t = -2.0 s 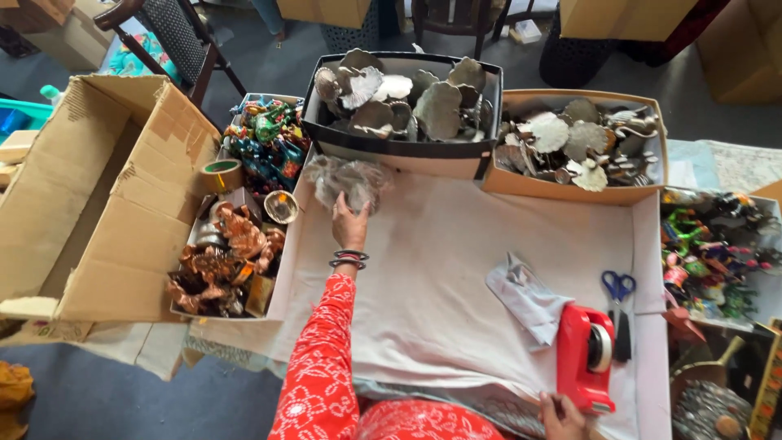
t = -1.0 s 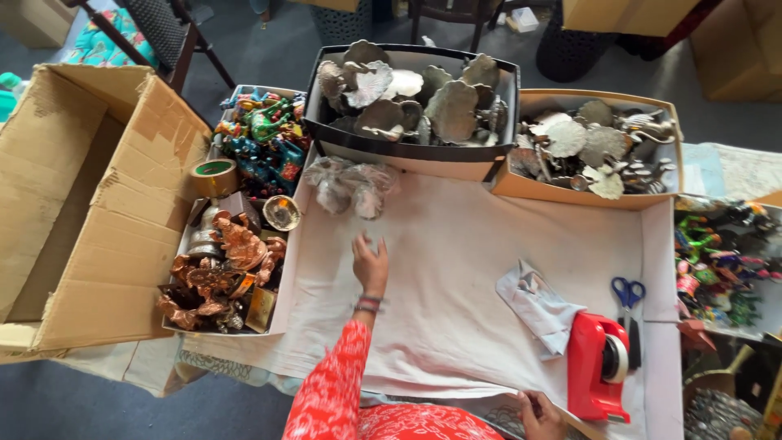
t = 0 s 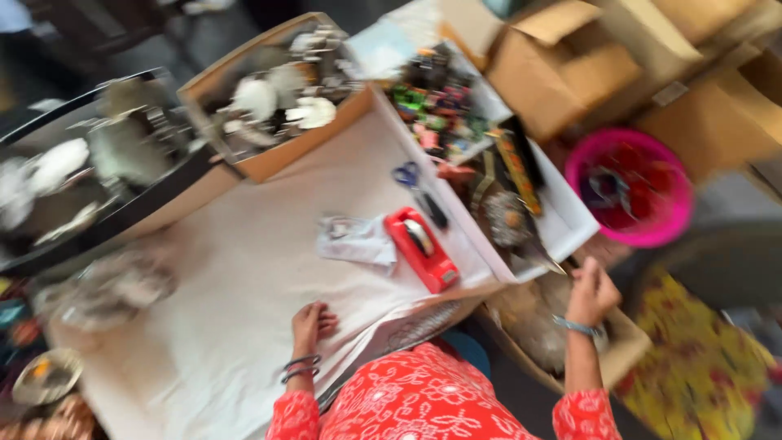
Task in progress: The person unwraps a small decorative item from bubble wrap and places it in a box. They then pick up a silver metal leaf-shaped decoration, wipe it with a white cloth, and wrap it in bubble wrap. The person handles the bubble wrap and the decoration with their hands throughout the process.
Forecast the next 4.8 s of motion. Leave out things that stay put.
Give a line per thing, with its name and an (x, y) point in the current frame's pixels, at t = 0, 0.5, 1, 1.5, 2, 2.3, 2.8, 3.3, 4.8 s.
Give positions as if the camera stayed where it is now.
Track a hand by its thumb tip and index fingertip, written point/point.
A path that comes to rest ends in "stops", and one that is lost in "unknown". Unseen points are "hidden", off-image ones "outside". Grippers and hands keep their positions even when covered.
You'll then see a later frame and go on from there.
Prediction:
silver leaf-shaped metal decoration: (63, 201) (63, 201) (63, 201) (68, 185) (8, 165) (143, 219) (297, 265) (281, 275) (284, 269)
white wiping cloth: (357, 241) (357, 241) (357, 241) (357, 241) (357, 241) (357, 241) (357, 241) (357, 241) (316, 297)
left hand: (318, 302)/(326, 306) (282, 273)/(285, 274) (75, 213)/(62, 222) (84, 196)/(99, 198) (19, 173)/(40, 178) (159, 215)/(174, 223) (292, 257)/(295, 259) (314, 296)/(311, 286) (311, 292)/(307, 285)
right hand: (591, 261)/(576, 273) (396, 258)/(398, 238) (365, 289)/(366, 279) (358, 293)/(359, 288) (358, 290)/(359, 286) (335, 245)/(335, 235) (316, 239)/(312, 234) (317, 241)/(310, 241) (344, 281)/(336, 278)

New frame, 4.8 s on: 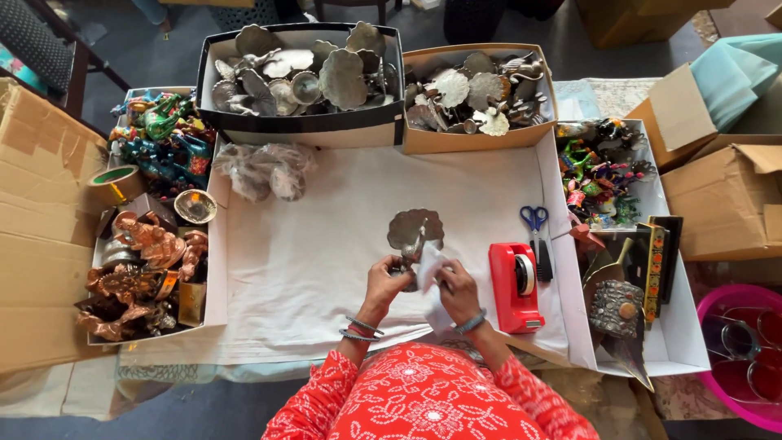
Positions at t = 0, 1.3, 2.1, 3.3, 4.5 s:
silver leaf-shaped metal decoration: (414, 241) (440, 259) (426, 262) (431, 279) (422, 274)
white wiping cloth: (436, 279) (459, 306) stops
left hand: (411, 273)/(409, 266) (426, 274)/(417, 247) (426, 272)/(408, 235) (424, 274)/(409, 243) (418, 266)/(406, 243)
right hand: (441, 280)/(435, 273) (457, 250)/(457, 242) (452, 265)/(450, 256) (434, 261)/(428, 254) (426, 260)/(424, 255)

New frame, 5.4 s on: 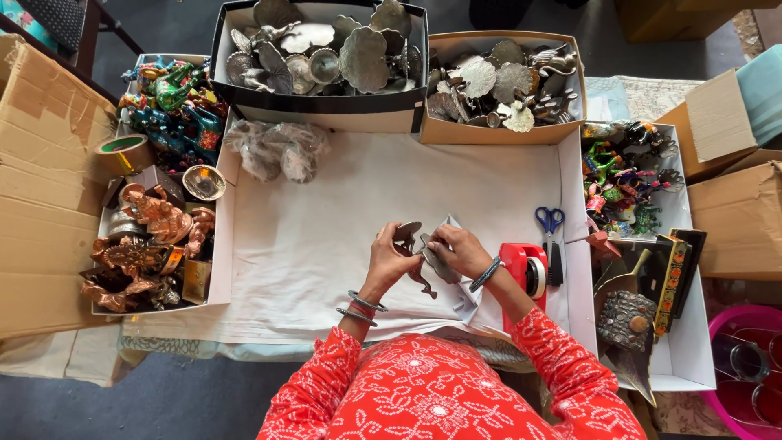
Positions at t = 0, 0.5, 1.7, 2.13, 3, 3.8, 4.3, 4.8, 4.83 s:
silver leaf-shaped metal decoration: (423, 254) (427, 256) (404, 237) (412, 243) (395, 243) (393, 244) (401, 242) (421, 242) (423, 243)
white wiping cloth: (466, 293) (466, 293) (466, 293) (466, 293) (466, 293) (466, 293) (457, 236) (452, 255) (448, 256)
left hand: (420, 254)/(407, 228) (419, 254)/(405, 226) (415, 238)/(402, 229) (423, 239)/(412, 237) (385, 225)/(390, 239) (381, 228)/(388, 241) (387, 225)/(398, 237) (426, 253)/(411, 241) (422, 256)/(411, 240)
right hand: (430, 244)/(432, 242) (451, 242)/(442, 230) (416, 246)/(419, 242) (433, 244)/(427, 236) (404, 237)/(408, 244) (405, 245)/(406, 241) (433, 245)/(436, 226) (450, 245)/(448, 231) (445, 244)/(442, 231)

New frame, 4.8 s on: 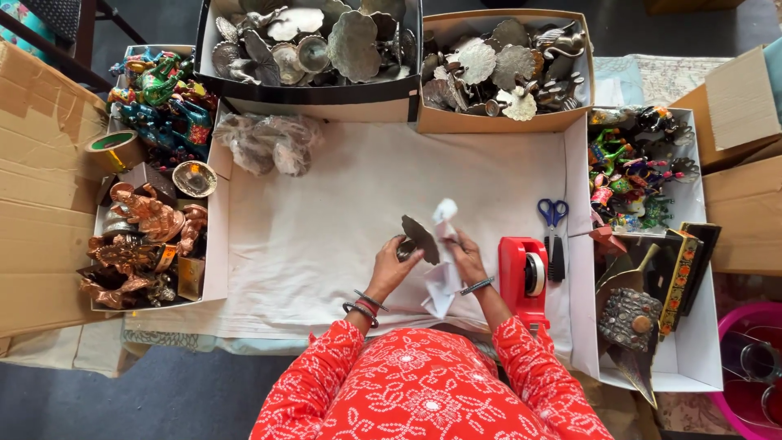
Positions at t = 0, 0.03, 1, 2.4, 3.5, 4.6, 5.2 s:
silver leaf-shaped metal decoration: (417, 241) (419, 241) (418, 251) (414, 227) (406, 210) (408, 219) (415, 230)
white wiping cloth: (444, 259) (440, 261) (448, 273) (434, 264) (423, 205) (457, 229) (431, 241)
left hand: (421, 253)/(407, 239) (418, 255)/(407, 238) (410, 253)/(412, 241) (415, 237)/(412, 223) (408, 232)/(403, 224) (407, 231)/(396, 226) (405, 249)/(402, 234)
right hand: (447, 242)/(446, 227) (443, 241)/(440, 227) (446, 251)/(440, 235) (435, 233)/(436, 224) (420, 227)/(410, 215) (469, 238)/(465, 228) (436, 227)/(433, 214)

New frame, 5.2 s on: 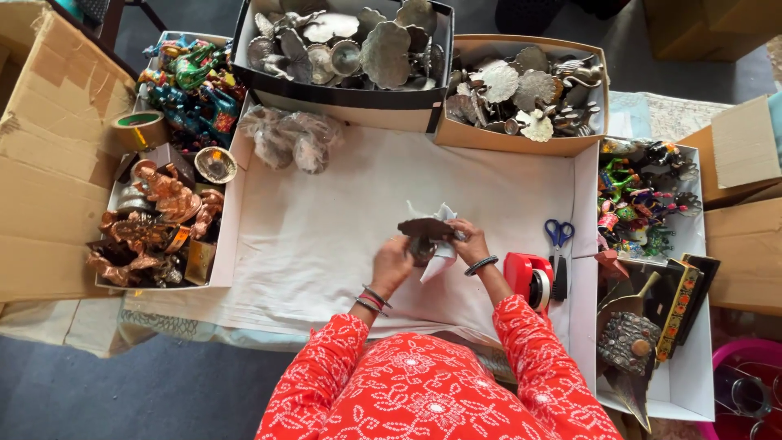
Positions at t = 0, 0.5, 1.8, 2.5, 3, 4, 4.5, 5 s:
silver leaf-shaped metal decoration: (424, 236) (425, 240) (415, 232) (416, 231) (416, 227) (424, 230) (423, 230) (414, 210)
white wiping cloth: (439, 248) (452, 242) (438, 253) (432, 224) (435, 240) (436, 256) (446, 226) (453, 231)
left hand: (412, 253)/(412, 238) (418, 224)/(413, 222) (400, 238)/(401, 226) (400, 234)/(400, 227) (403, 237)/(401, 226) (409, 236)/(410, 228) (414, 234)/(415, 232) (408, 217)/(415, 232)
right hand: (444, 235)/(443, 222) (457, 247)/(454, 227) (446, 274)/(445, 269) (419, 226)/(417, 227) (438, 246)/(447, 233) (447, 254)/(454, 245) (442, 235)/(448, 225) (456, 245)/(468, 231)

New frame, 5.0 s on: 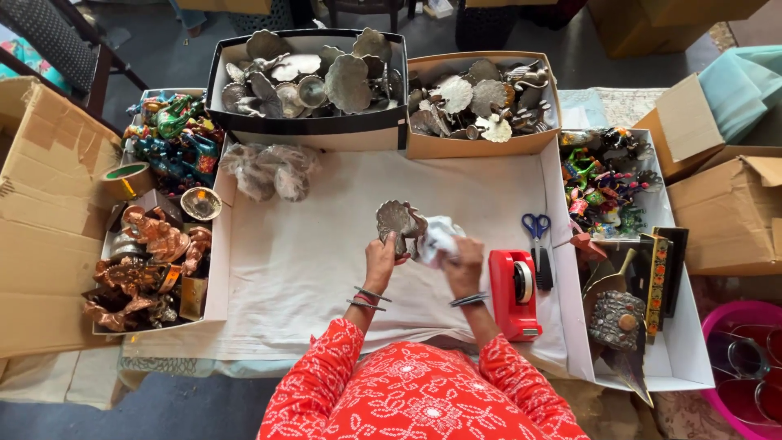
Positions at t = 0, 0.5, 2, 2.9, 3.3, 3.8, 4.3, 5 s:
silver leaf-shaped metal decoration: (398, 225) (395, 223) (422, 236) (392, 238) (389, 240) (422, 257) (409, 242) (437, 223)
white wiping cloth: (437, 240) (427, 225) (427, 273) (424, 235) (428, 268) (428, 269) (422, 277) (439, 282)
left hand: (393, 232)/(402, 246) (394, 231)/(405, 247) (401, 231)/(403, 221) (398, 239)/(402, 235) (385, 241)/(390, 238) (415, 257)/(420, 247) (400, 241)/(405, 235) (404, 239)/(397, 216)
right hand: (443, 252)/(451, 237) (432, 237)/(432, 219) (429, 246)/(426, 235) (416, 264)/(411, 239) (428, 296)/(419, 279) (425, 251)/(417, 248) (421, 268)/(426, 257) (455, 252)/(443, 245)

